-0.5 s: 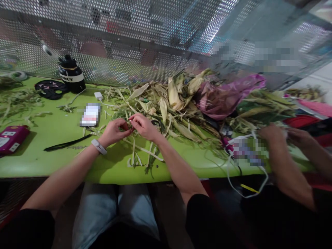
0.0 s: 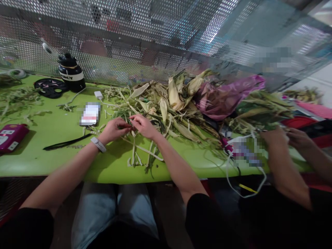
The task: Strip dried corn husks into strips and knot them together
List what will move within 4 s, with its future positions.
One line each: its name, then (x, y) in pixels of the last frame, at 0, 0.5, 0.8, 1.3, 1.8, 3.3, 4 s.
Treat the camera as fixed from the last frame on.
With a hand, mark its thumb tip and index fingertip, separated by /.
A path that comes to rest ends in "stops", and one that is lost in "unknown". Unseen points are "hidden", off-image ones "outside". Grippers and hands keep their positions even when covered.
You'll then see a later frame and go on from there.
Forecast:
thin green corn husk strip: (131, 125) (128, 127) (128, 127) (129, 127) (131, 130) (130, 130) (130, 134)
left hand: (132, 130)/(131, 129) (130, 133)/(128, 133) (130, 133)/(128, 133) (130, 132)/(128, 133) (130, 131)/(127, 133) (131, 135)/(131, 138) (129, 136)/(130, 135)
right hand: (130, 122)/(134, 126) (127, 126)/(129, 130) (127, 126)/(131, 130) (126, 124)/(132, 129) (131, 130)/(134, 131) (128, 128)/(133, 130) (134, 134)/(128, 130)

